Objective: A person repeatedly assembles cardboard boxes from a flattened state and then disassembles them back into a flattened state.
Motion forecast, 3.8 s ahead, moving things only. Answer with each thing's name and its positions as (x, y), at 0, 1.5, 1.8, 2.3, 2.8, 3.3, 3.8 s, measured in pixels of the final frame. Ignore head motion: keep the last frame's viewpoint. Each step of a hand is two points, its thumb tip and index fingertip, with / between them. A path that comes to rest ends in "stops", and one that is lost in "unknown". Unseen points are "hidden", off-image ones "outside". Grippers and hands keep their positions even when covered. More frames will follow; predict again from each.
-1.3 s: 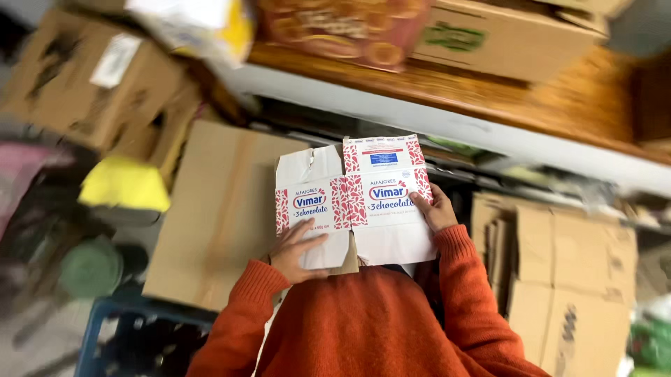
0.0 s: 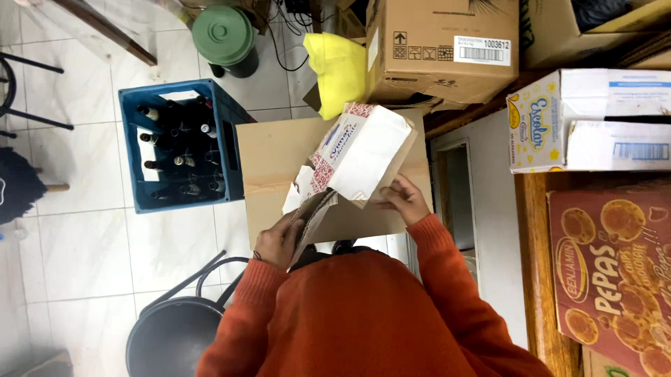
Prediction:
white and red Vimar alfajores box: (349, 173) (353, 168) (338, 170) (333, 170) (335, 181) (328, 187) (331, 181)
left hand: (299, 223)/(302, 211) (297, 207)/(294, 214) (303, 216)/(303, 225) (301, 203)/(294, 217) (268, 178)/(266, 201) (272, 183)/(257, 170) (273, 183)/(268, 163)
right hand: (380, 192)/(379, 171) (369, 183)/(373, 172) (351, 166)/(423, 125) (339, 208)/(331, 170) (354, 215)/(359, 207) (356, 199)/(366, 181) (327, 198)/(330, 165)

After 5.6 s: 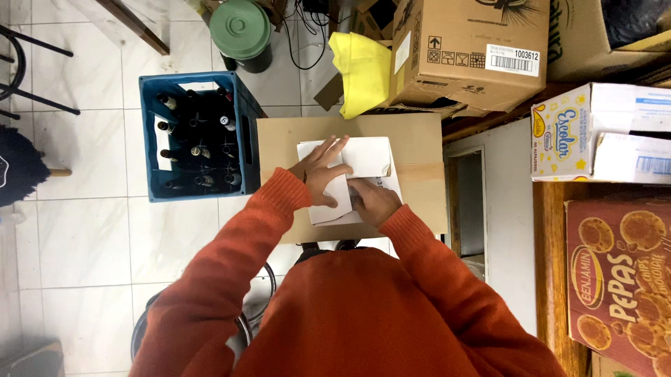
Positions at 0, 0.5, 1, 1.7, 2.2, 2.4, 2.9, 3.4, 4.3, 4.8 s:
left hand: (335, 206)/(353, 172) (337, 177)/(332, 166) (350, 172)/(346, 142) (299, 170)/(308, 177) (336, 210)/(311, 171) (315, 201)/(303, 183) (308, 198)/(300, 187) (352, 227)/(342, 185) (350, 151)/(347, 146) (334, 203)/(355, 188)
right hand: (357, 201)/(343, 181) (354, 208)/(356, 201) (351, 206)/(349, 185) (411, 157)/(389, 169) (409, 185)/(396, 183) (383, 189)/(404, 175) (350, 199)/(360, 161) (400, 181)/(414, 163) (366, 203)/(359, 186) (352, 211)/(345, 190)

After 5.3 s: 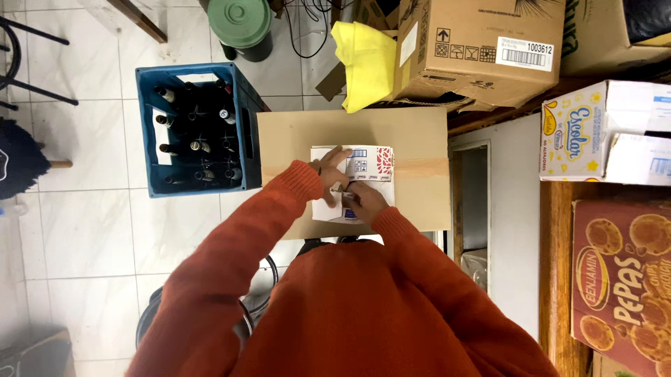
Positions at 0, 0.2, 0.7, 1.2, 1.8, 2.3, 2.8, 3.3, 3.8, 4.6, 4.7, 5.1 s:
white and red Vimar alfajores box: (353, 183) (351, 185) (352, 188) (350, 187) (389, 172) outside outside outside outside stops
left hand: (337, 213)/(347, 191) (352, 194)/(360, 163) (323, 210)/(324, 195) (345, 171)/(335, 153) (361, 161)/(347, 162) (632, 151)/(595, 86) outside outside (631, 320)/outside outside outside outside
right hand: (347, 199)/(345, 193) (341, 204)/(345, 201) (347, 209)/(344, 208) (353, 223)/(340, 191) (409, 190)/(426, 173) outside outside outside (630, 310)/(652, 288) outside outside outside

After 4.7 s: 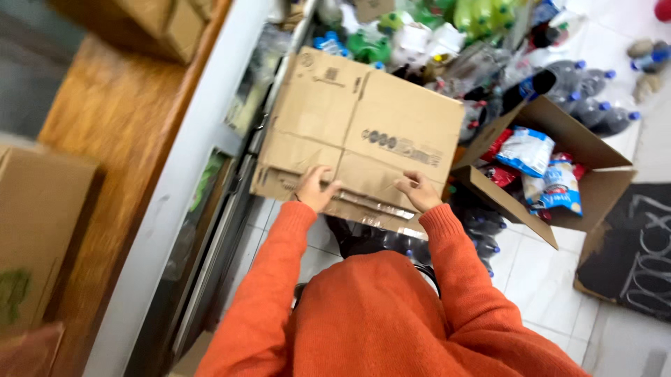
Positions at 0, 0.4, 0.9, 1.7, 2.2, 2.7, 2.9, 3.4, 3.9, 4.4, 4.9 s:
plain brown cardboard box with small black print: (362, 131) (369, 126) (372, 130) (241, 313) outside outside outside outside outside outside outside
left hand: (342, 179)/(332, 168) (316, 146)/(282, 130) (301, 135)/(271, 143) outside outside outside outside outside outside outside outside
right hand: (391, 181)/(402, 172) (423, 176)/(443, 169) (448, 149)/(462, 161) (292, 205)/(302, 186) (172, 369)/(158, 336) outside outside outside outside outside outside

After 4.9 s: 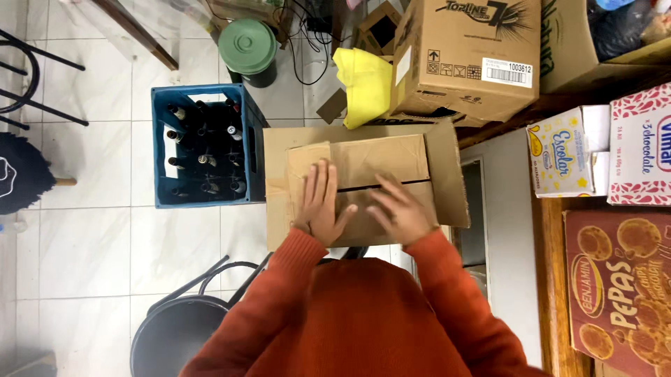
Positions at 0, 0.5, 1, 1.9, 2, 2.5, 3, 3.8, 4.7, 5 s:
plain brown cardboard box with small black print: (362, 188) (351, 188) (349, 182) (363, 185) (361, 185) (355, 193) (362, 194) (338, 189) (355, 190) (354, 192)
left hand: (358, 205)/(334, 166) (379, 187)/(385, 141) (383, 134)/(376, 129) (326, 228)/(346, 189) (325, 221)/(343, 187) (320, 193)/(305, 174) (328, 181)/(333, 157) (214, 200)/(247, 201) (295, 208)/(286, 200) (292, 210)/(286, 193)
right hand: (367, 207)/(369, 191) (425, 177)/(431, 136) (413, 194)/(408, 164) (352, 213)/(374, 184) (346, 204)/(356, 181) (350, 222)/(371, 223) (347, 209)/(363, 175) (456, 192)/(424, 196) (353, 203)/(373, 145) (354, 203)/(367, 166)

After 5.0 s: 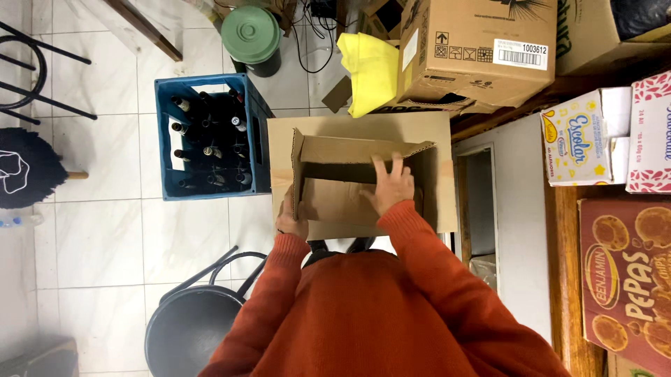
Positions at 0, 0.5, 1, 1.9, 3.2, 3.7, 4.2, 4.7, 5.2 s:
plain brown cardboard box with small black print: (362, 183) (367, 185) (363, 184) (364, 179) (378, 188) (377, 187) (428, 132) (527, 9) outside
left hand: (300, 202)/(293, 185) (343, 219)/(323, 186) (382, 174)/(386, 153) (380, 141)/(365, 142) (365, 164)/(357, 146) (320, 175)/(317, 185) (334, 123)/(336, 91) outside outside
right hand: (362, 194)/(375, 156) (386, 205)/(390, 183) (380, 201)/(402, 169) (407, 213)/(403, 194) (360, 215)/(362, 192) (427, 167)/(441, 172) (507, 201)/(488, 180) (511, 128)/(565, 110) (483, 112)/(519, 92)

